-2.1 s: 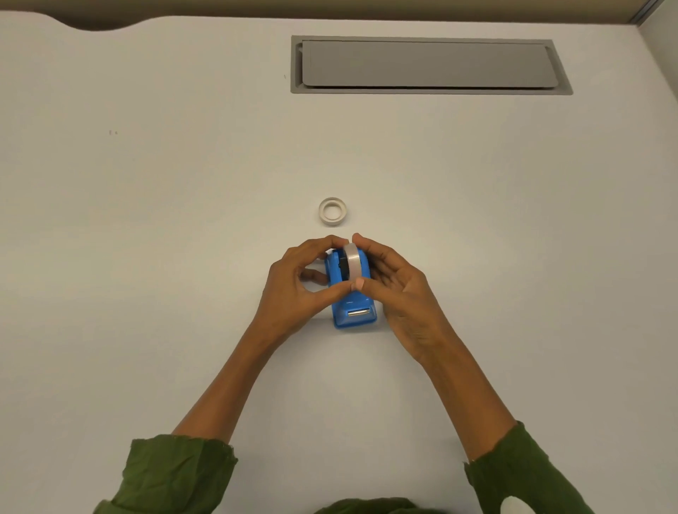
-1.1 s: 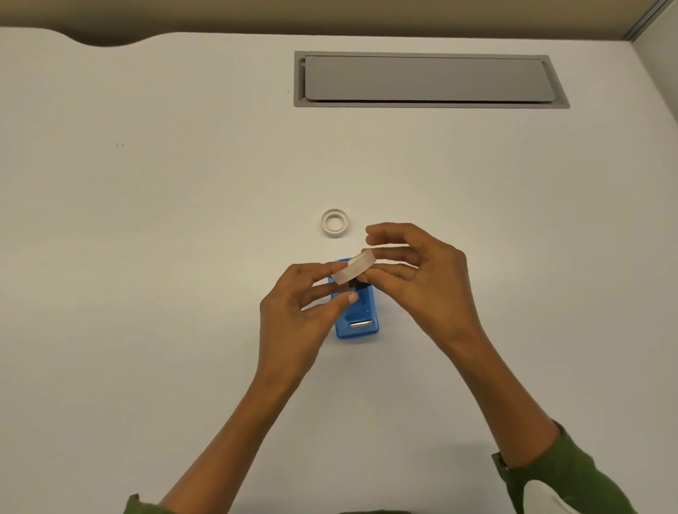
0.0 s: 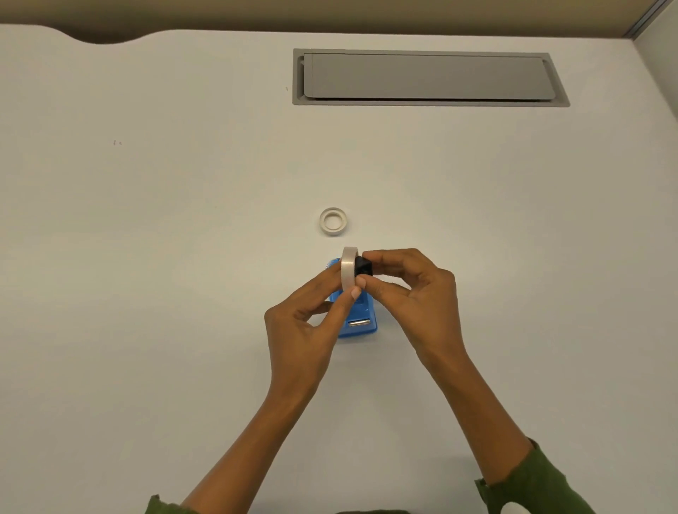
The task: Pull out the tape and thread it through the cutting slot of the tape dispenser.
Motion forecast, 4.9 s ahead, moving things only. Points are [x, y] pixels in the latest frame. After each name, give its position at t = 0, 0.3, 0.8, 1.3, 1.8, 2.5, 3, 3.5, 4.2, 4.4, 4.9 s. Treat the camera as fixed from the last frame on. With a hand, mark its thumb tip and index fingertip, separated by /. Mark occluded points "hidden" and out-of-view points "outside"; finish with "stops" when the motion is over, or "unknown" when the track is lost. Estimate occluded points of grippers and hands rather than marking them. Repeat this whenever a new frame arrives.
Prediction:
black tape spindle: [362, 266] [370, 272] [365, 274] [360, 279] [344, 280] [345, 273] [344, 274] [345, 278] stops
left hand: [353, 289]/[347, 263] [359, 297]/[353, 275] [366, 298]/[342, 251] [358, 296]/[342, 253] [358, 296]/[344, 255] [358, 290]/[342, 249] [352, 289]/[337, 255] stops
right hand: [360, 278]/[367, 254] [373, 280]/[376, 262] [368, 284]/[369, 259] [362, 285]/[357, 261] [363, 282]/[356, 253] [359, 280]/[362, 239] [347, 290]/[350, 254] [349, 279]/[348, 258] [348, 288]/[342, 265] [354, 284]/[348, 268] [353, 293]/[345, 270]

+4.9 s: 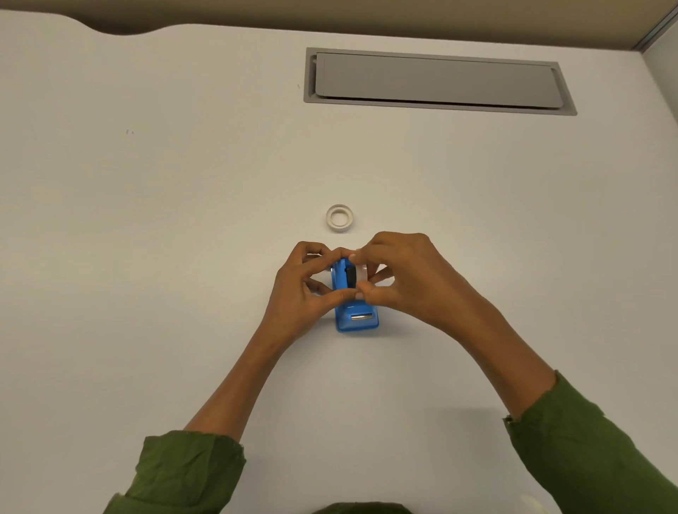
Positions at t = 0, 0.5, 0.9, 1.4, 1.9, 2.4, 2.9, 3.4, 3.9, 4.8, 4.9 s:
right hand: [357, 288]/[350, 265] [359, 289]/[352, 264] [363, 274]/[351, 260] [362, 283]/[351, 263] [363, 265]/[350, 254] [358, 283]/[355, 266] [362, 289]/[357, 266] [366, 273]/[352, 255] [363, 265]/[354, 257] [362, 265]/[349, 257] [366, 258]/[352, 247]

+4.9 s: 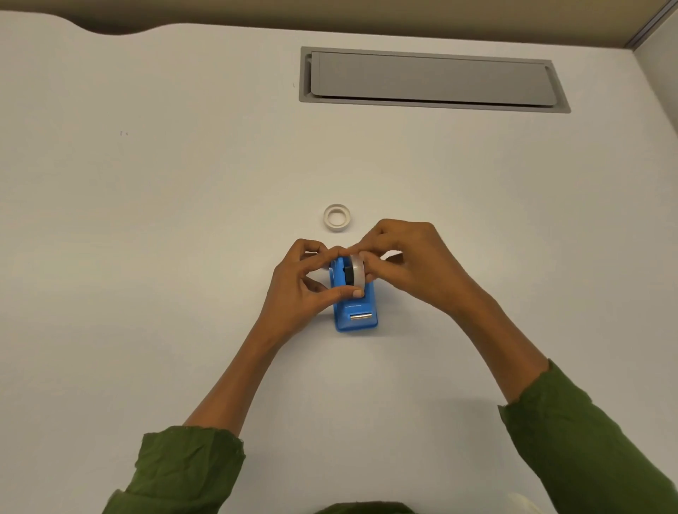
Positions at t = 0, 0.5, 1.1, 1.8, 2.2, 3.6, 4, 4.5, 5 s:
right hand: [364, 257]/[351, 247] [365, 277]/[363, 274] [362, 281]/[360, 269] [362, 279]/[363, 271] [360, 272]/[365, 275] [368, 275]/[368, 272] [370, 264]/[365, 263] [367, 271]/[362, 269] [368, 286]/[372, 279]

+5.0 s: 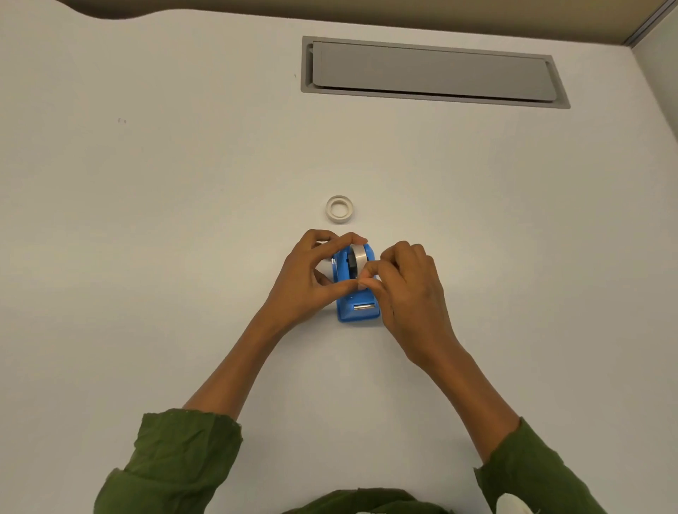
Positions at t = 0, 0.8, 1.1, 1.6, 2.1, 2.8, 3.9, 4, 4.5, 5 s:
left hand: [364, 278]/[361, 236] [368, 314]/[344, 227] [366, 317]/[347, 232] [345, 248]/[363, 234] [348, 250]/[360, 235] [348, 249]/[361, 232] [370, 322]/[364, 236] [370, 318]/[363, 236] [375, 319]/[361, 228] [374, 318]/[358, 227]
right hand: [372, 277]/[375, 270] [364, 284]/[367, 285] [363, 288]/[381, 270] [397, 267]/[369, 240] [366, 265]/[363, 246] [372, 270]/[374, 264] [378, 274]/[376, 271] [379, 278]/[377, 271] [378, 282]/[378, 275] [378, 279]/[380, 276]

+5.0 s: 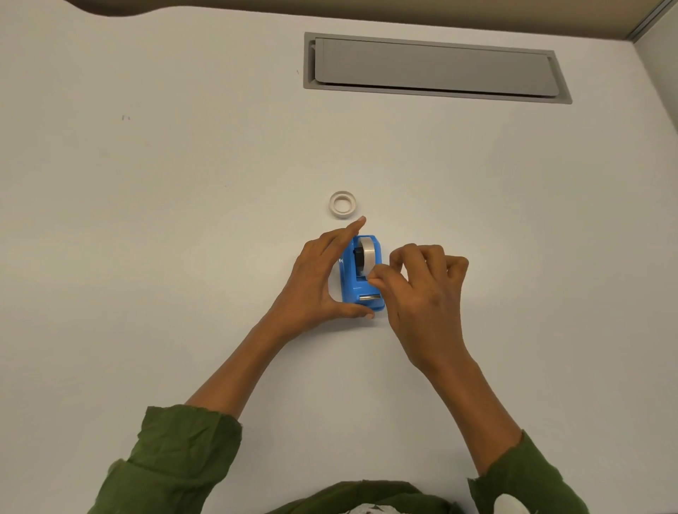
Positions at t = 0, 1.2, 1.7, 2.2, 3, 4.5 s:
left hand: [378, 311]/[362, 222] [377, 309]/[353, 219] [378, 307]/[354, 219] [377, 307]/[353, 220] [376, 307]/[355, 223] [370, 272]/[376, 227]
right hand: [381, 273]/[384, 270] [387, 287]/[390, 293] [382, 293]/[388, 302] [380, 297]/[385, 305] [372, 290]/[372, 273] [395, 272]/[385, 265]

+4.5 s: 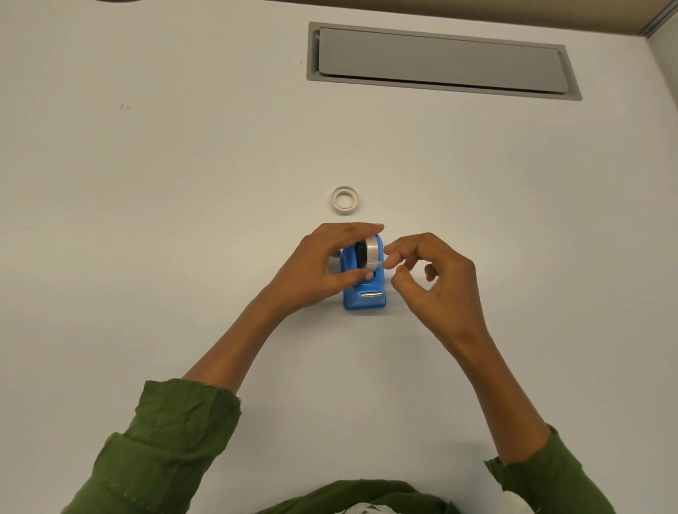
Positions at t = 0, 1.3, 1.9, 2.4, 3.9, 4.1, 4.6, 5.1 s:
left hand: [371, 270]/[378, 224] [374, 267]/[378, 223] [367, 317]/[356, 221] [366, 309]/[354, 229] [365, 302]/[350, 227] [365, 300]/[350, 225] [365, 303]/[351, 225] [367, 306]/[353, 226]
right hand: [397, 270]/[386, 262] [376, 275]/[380, 270] [381, 280]/[386, 276] [387, 271]/[385, 291] [386, 292]/[380, 289] [402, 309]/[379, 289] [390, 319]/[390, 303] [403, 315]/[405, 292]

